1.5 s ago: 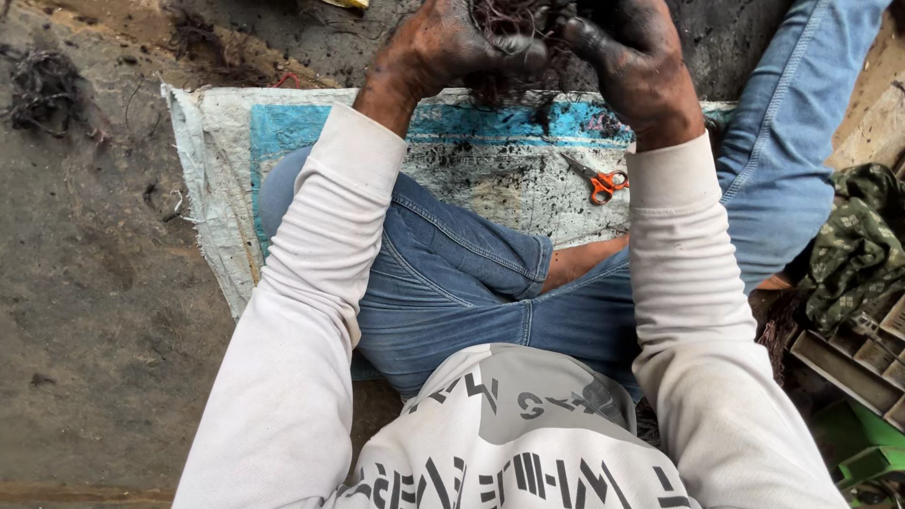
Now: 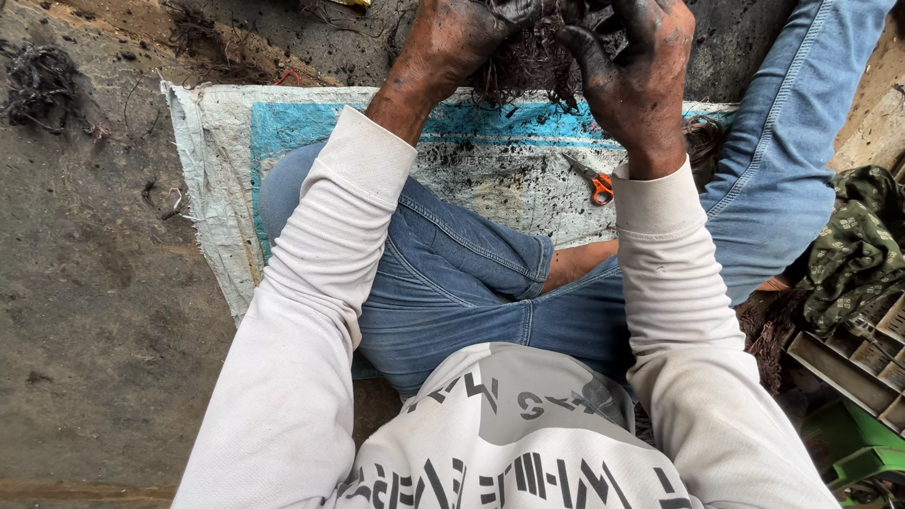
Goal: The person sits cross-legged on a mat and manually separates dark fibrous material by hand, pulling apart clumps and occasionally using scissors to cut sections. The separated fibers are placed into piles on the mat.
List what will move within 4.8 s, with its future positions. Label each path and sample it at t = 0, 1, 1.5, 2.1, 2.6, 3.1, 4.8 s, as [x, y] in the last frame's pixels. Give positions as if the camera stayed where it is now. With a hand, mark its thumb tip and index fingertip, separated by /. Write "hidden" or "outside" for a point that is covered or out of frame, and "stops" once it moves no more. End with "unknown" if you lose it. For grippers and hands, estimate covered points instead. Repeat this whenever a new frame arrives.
clump of dark tangled fibers: [529, 54] [526, 52] [533, 51] [524, 50] [530, 52] [528, 35] hidden
left hand: [504, 24]/[513, 18] [532, 16]/outside [514, 34]/[523, 8] [500, 28]/[529, 13] [482, 18]/outside [497, 30]/outside unknown
right hand: [559, 28]/outside [568, 12]/outside [570, 11]/[599, 6] [570, 30]/[592, 8] [569, 5]/[577, 4] [578, 7]/outside [609, 154]/[617, 137]

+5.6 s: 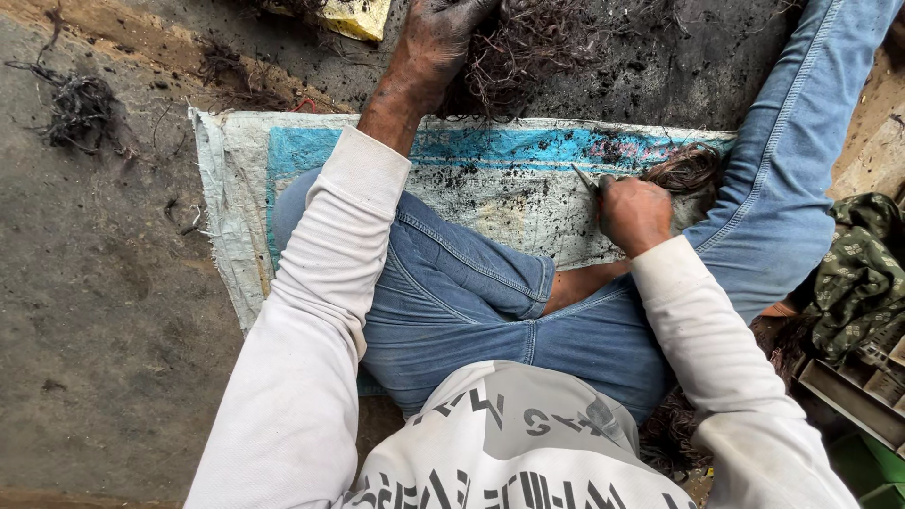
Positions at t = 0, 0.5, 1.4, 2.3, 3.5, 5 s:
orange-handled scissors: [594, 188] [597, 140] [605, 104] [583, 61] [600, 53] [574, 105]
clump of dark tangled fibers: [520, 49] [529, 65] [527, 69] [526, 49] [539, 46] [548, 82]
left hand: [478, 16]/[499, 1] [472, 38]/[518, 9] [513, 34]/[532, 19] [524, 14]/outside outside [563, 48]/[557, 42]
right hand: [604, 202]/[612, 192] [569, 171]/[580, 135] [582, 126]/[604, 88] [563, 92]/[571, 54] [599, 92]/[583, 44] [570, 127]/[580, 90]

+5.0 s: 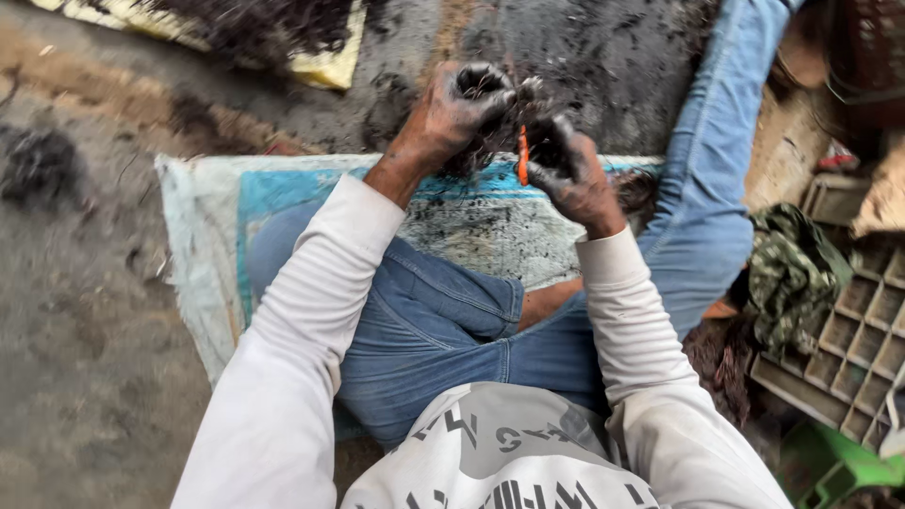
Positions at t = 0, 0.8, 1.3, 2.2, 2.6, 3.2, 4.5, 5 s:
orange-handled scissors: [523, 146] [512, 205] [510, 219] stops
clump of dark tangled fibers: [498, 127] [423, 65] [443, 66] [445, 50] [442, 70] [527, 65] [439, 82] [448, 76]
left hand: [508, 98]/[502, 93] outside [410, 41]/outside outside [362, 13]/[383, 5] [407, 29]/[434, 11] [393, 47]/[406, 20] [408, 36]/[409, 30]
right hand: [521, 165]/[526, 133] [516, 222]/[528, 205] [500, 133]/[518, 109] [564, 77]/[562, 58] [526, 96]/[572, 36] [621, 42]/[638, 17] [541, 86]/[551, 58] [485, 92]/[487, 68]

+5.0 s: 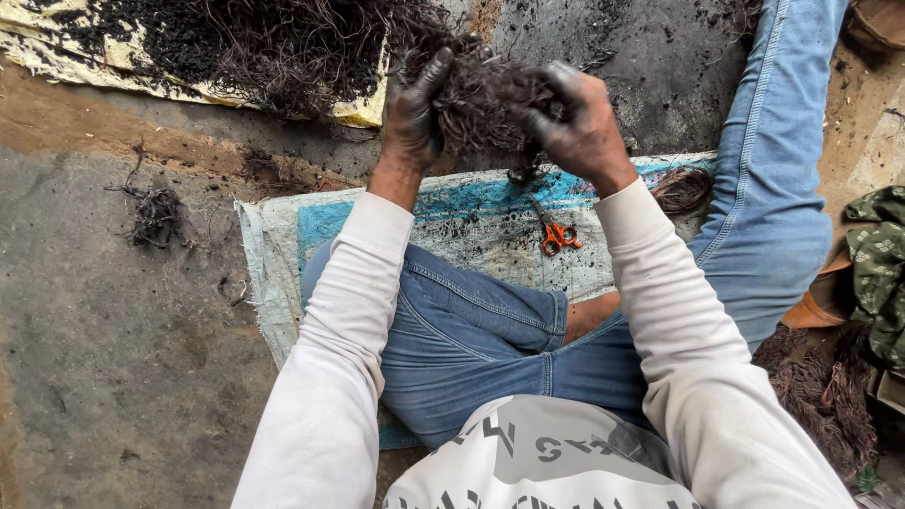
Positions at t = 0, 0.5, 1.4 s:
clump of dark tangled fibers: [481, 99] [502, 91] [502, 105]
left hand: [442, 67]/[445, 62] [466, 82]/[455, 46] [474, 87]/[456, 42]
right hand: [513, 110]/[515, 86] [569, 59]/[568, 61] [565, 92]/[575, 74]

